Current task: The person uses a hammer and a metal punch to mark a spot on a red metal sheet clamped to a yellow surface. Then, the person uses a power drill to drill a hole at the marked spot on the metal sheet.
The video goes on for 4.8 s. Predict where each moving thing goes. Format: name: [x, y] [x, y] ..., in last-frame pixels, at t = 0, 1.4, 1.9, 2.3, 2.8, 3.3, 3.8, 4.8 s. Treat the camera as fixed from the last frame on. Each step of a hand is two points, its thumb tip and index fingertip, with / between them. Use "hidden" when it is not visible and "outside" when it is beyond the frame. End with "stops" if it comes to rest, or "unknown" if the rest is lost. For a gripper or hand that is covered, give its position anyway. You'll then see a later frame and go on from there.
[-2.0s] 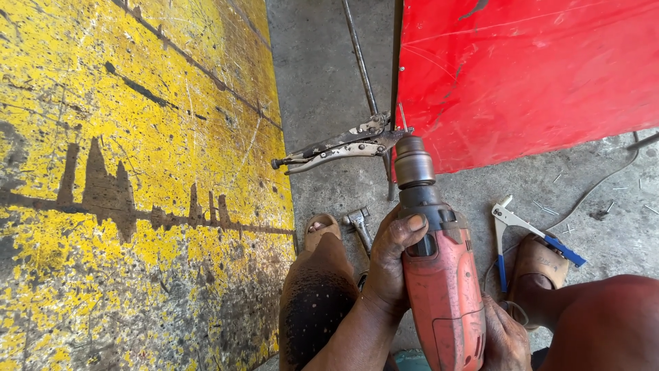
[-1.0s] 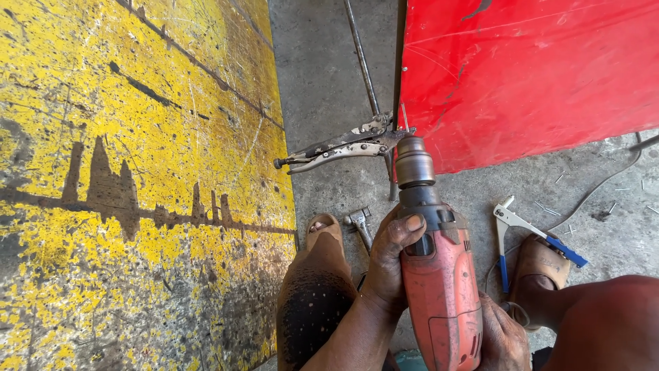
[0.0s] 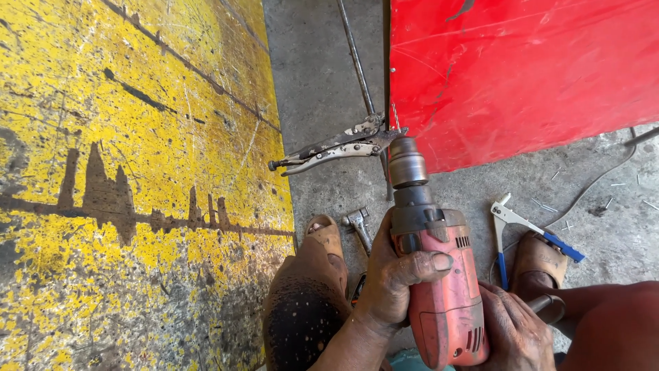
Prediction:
right hand: [450, 331]/[467, 286] [457, 331]/[468, 296] [456, 349]/[471, 292] [457, 361]/[470, 297] [459, 332]/[470, 289] [460, 359]/[469, 298] [460, 335]/[471, 290] [460, 340]/[467, 300]

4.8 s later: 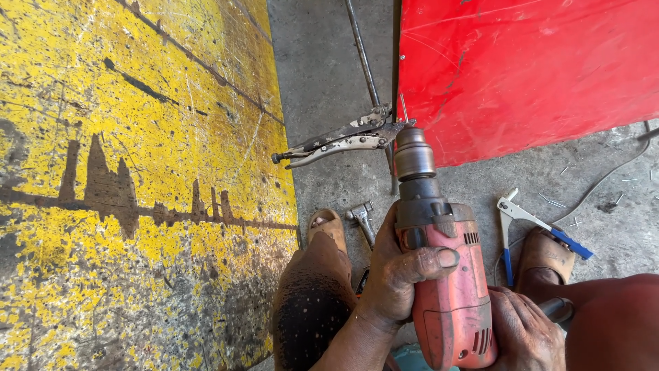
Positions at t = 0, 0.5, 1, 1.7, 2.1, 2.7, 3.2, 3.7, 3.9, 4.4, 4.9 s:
right hand: [466, 337]/[474, 296] [458, 350]/[479, 291] [466, 329]/[475, 294] [474, 318]/[475, 283] [469, 321]/[476, 297] [473, 318]/[476, 299] [478, 315]/[476, 283] [480, 315]/[479, 306] [484, 315]/[479, 299] [478, 318]/[481, 302] [482, 314]/[478, 290]

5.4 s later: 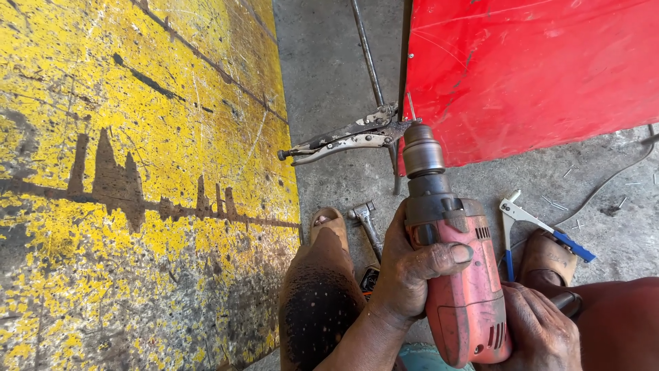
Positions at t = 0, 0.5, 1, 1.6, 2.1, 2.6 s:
right hand: [479, 317]/[485, 301] [487, 315]/[480, 294] [486, 315]/[482, 290] [485, 316]/[483, 290] [494, 315]/[484, 299] [488, 327]/[494, 284]

